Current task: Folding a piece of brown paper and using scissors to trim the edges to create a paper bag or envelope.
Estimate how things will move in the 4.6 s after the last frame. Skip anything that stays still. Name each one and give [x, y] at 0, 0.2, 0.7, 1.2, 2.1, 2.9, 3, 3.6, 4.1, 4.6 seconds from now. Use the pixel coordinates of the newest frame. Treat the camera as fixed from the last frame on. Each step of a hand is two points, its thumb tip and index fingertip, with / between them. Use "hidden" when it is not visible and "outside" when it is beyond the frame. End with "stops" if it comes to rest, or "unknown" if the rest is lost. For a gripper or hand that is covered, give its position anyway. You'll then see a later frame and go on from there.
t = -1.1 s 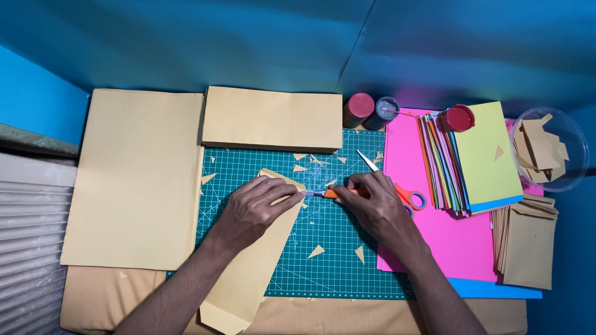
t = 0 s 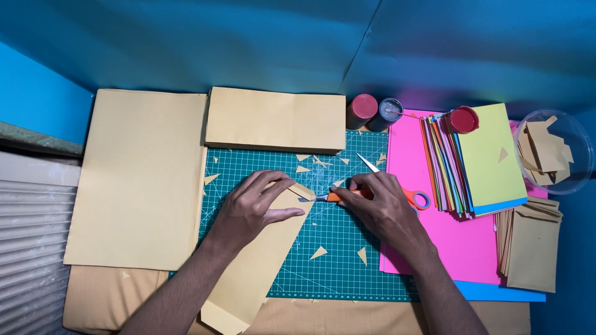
orange utility knife: [336, 197] [337, 195] [335, 194] [333, 191] [333, 196] [333, 193] [332, 194] [330, 193] [331, 190] [326, 190]
left hand: [299, 212]/[293, 186] [303, 213]/[302, 197] [301, 214]/[304, 201] [300, 213]/[302, 202] stops

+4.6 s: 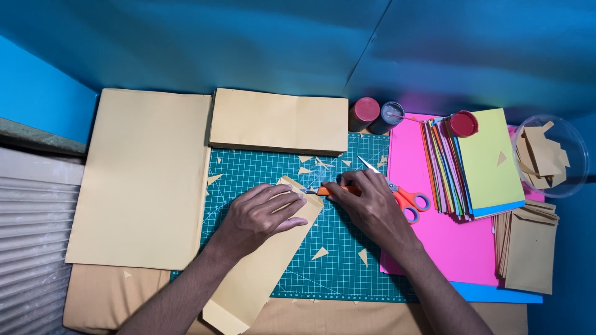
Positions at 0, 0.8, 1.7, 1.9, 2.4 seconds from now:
orange utility knife: [328, 191] [323, 186] [317, 183] [316, 182] [315, 175]
right hand: [339, 197]/[327, 188] [334, 191]/[322, 183] [325, 186]/[315, 179] [325, 186]/[316, 179] [326, 181]/[317, 173]

